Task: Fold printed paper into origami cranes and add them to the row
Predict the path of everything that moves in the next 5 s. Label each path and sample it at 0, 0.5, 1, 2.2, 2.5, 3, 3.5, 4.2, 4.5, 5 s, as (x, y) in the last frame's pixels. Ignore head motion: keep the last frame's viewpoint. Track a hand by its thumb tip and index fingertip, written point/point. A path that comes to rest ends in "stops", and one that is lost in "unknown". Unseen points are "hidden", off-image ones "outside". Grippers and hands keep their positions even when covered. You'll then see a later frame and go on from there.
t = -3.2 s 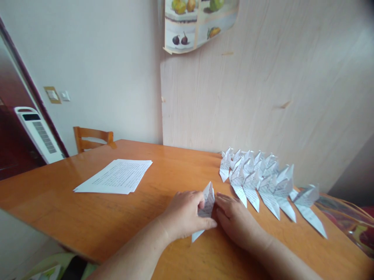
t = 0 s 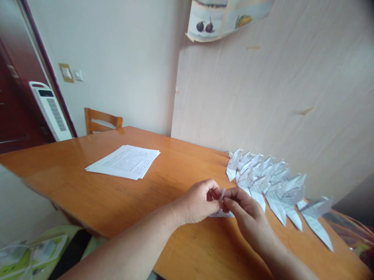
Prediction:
printed paper origami crane: (222, 208) (220, 203) (218, 211) (217, 211) (217, 212) (217, 212) (214, 213) (210, 217) (210, 221) (210, 222)
left hand: (225, 205)/(221, 200) (214, 197)/(223, 191) (219, 198)/(218, 201) (215, 199)/(210, 202) (214, 199)/(212, 202) (211, 201)/(211, 203) (217, 201)/(219, 197) (228, 197)/(221, 201) (227, 200)/(225, 204) (228, 203)/(227, 208)
right hand: (225, 198)/(223, 201) (219, 208)/(222, 211) (223, 202)/(225, 210) (225, 202)/(228, 211) (225, 201)/(227, 211) (225, 202)/(228, 211) (221, 203)/(223, 210) (229, 196)/(225, 200) (230, 198)/(227, 201) (229, 201)/(227, 203)

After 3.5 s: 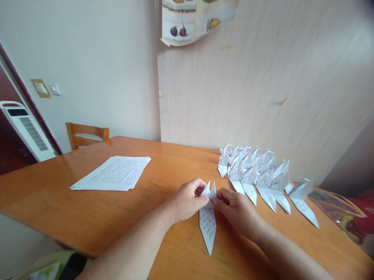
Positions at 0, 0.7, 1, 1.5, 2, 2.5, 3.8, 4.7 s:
printed paper origami crane: (207, 212) (202, 217) (202, 221) (202, 222) (199, 220) (198, 219) (201, 213) (200, 215)
left hand: (209, 200)/(210, 195) (217, 194)/(212, 199) (216, 198)/(216, 202) (216, 201)/(217, 205) (217, 201)/(212, 203) (218, 198)/(212, 201) (212, 185)/(208, 191) (214, 186)/(208, 192)
right hand: (214, 201)/(216, 207) (218, 193)/(216, 198) (219, 195)/(217, 198) (218, 198)/(217, 201) (219, 196)/(218, 198) (221, 196)/(218, 200) (220, 200)/(212, 183) (222, 198)/(213, 187)

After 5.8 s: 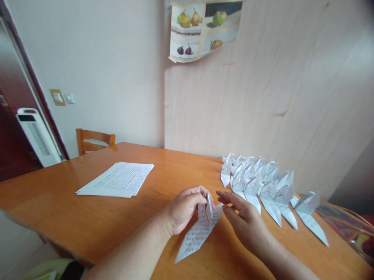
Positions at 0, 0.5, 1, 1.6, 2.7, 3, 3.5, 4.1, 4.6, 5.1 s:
printed paper origami crane: (205, 221) (205, 219) (213, 209) (212, 212) (213, 211) (212, 211) (213, 212) stops
left hand: (206, 203)/(210, 202) (208, 204)/(215, 200) (207, 209)/(210, 200) (205, 206)/(210, 209) (208, 211)/(211, 203) (209, 212)/(210, 202) (208, 212)/(211, 202) (206, 195)/(210, 187) (213, 195)/(216, 190) (213, 194)/(216, 192)
right hand: (225, 207)/(216, 196) (220, 221)/(212, 217) (220, 217)/(220, 208) (221, 210)/(220, 206) (217, 208)/(213, 200) (219, 209)/(214, 192) (218, 209)/(213, 201) (216, 208)/(219, 213) stops

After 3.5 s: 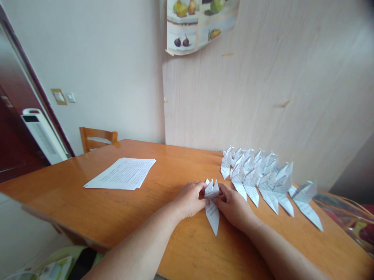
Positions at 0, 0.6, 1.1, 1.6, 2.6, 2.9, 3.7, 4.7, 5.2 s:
left hand: (208, 201)/(210, 193) (205, 186)/(209, 178) (212, 185)/(215, 181) (212, 185)/(214, 183) (209, 184)/(211, 182) (208, 185)/(211, 184) (209, 200)/(210, 193) (207, 191)/(208, 194) (206, 191)/(204, 195)
right hand: (217, 199)/(213, 192) (215, 198)/(218, 202) (215, 198)/(218, 202) (216, 198)/(218, 202) (216, 199)/(218, 202) (216, 199)/(218, 203) (216, 190)/(216, 195) (217, 193)/(218, 196) (219, 193)/(221, 200)

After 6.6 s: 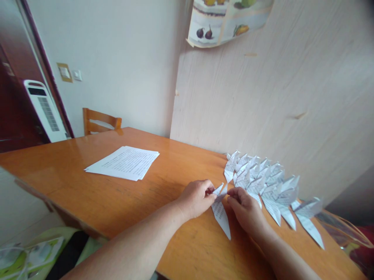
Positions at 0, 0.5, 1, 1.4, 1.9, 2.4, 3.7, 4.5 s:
printed paper origami crane: (219, 206) (219, 207) (223, 207) (221, 203) (221, 199) (222, 194) (213, 217) (212, 217)
left hand: (215, 196)/(215, 196) (217, 195)/(213, 197) (218, 198)/(214, 201) (220, 202)/(215, 203) (220, 202)/(218, 204) (217, 194)/(216, 193) (222, 193)/(223, 195) (221, 194)/(224, 195)
right hand: (229, 197)/(228, 197) (228, 198)/(229, 200) (223, 197)/(222, 199) (223, 196)/(222, 199) (223, 196)/(222, 200) (226, 194)/(224, 199) (226, 195)/(232, 207) (226, 195)/(232, 207)

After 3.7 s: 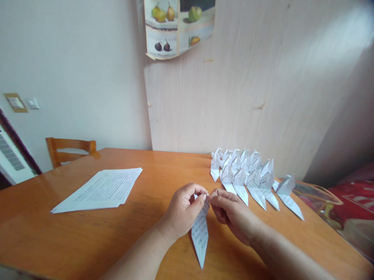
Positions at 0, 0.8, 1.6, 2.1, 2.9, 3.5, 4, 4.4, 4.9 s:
printed paper origami crane: (201, 224) (200, 224) (198, 228) stops
right hand: (210, 198)/(218, 208) (209, 197)/(218, 208) (214, 198)/(211, 197) (215, 198)/(211, 200) (213, 199)/(213, 202) (216, 194)/(216, 199) (213, 196)/(213, 200) (212, 197)/(212, 200) (214, 197)/(212, 197)

